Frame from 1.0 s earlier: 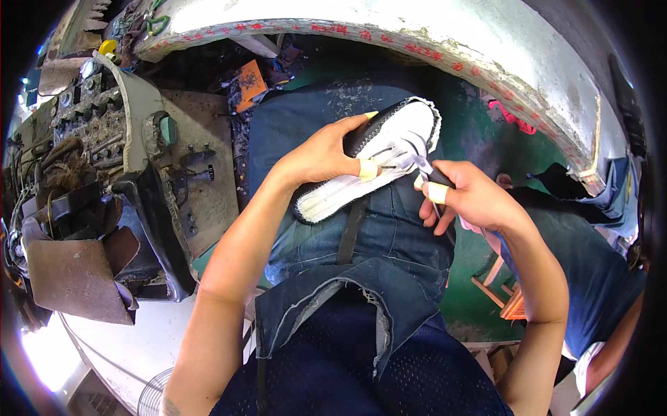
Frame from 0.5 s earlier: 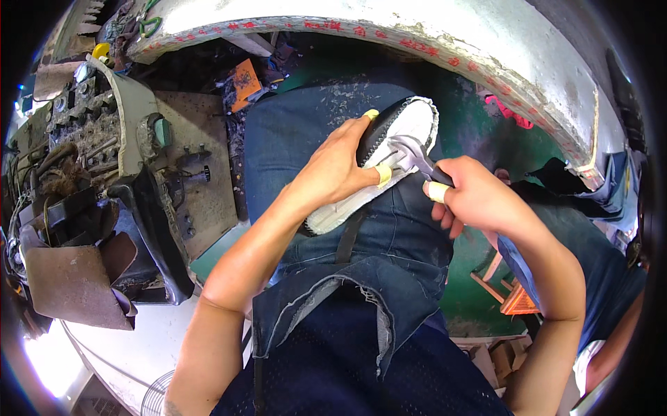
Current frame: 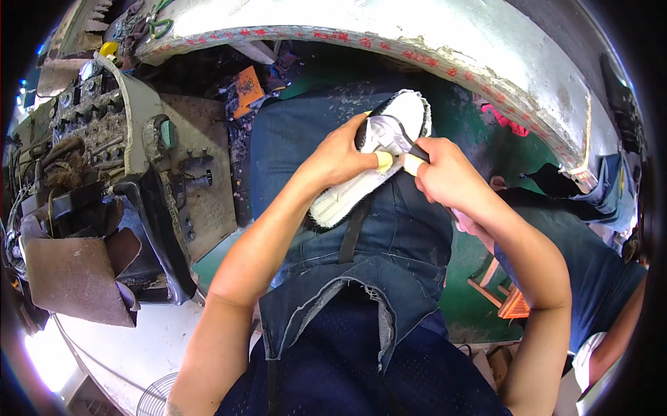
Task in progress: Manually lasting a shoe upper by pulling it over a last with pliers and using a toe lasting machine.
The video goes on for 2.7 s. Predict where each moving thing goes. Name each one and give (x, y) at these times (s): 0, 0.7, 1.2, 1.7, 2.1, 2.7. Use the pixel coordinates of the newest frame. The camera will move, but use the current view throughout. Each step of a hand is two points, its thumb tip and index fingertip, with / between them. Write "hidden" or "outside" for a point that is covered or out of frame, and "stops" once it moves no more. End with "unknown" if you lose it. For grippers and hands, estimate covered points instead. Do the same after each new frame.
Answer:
metal lasting pliers: (406, 147) (414, 147) (415, 153) (411, 134) (434, 140) (437, 88)
left hand: (386, 163)/(364, 116) (390, 163)/(371, 117) (390, 170)/(366, 119) (393, 161)/(373, 116) (390, 158)/(365, 114) (345, 95)/(350, 104)
right hand: (413, 166)/(416, 164) (427, 166)/(425, 159) (417, 167)/(411, 175) (423, 150)/(421, 143) (433, 147)/(429, 151) (414, 109)/(421, 107)

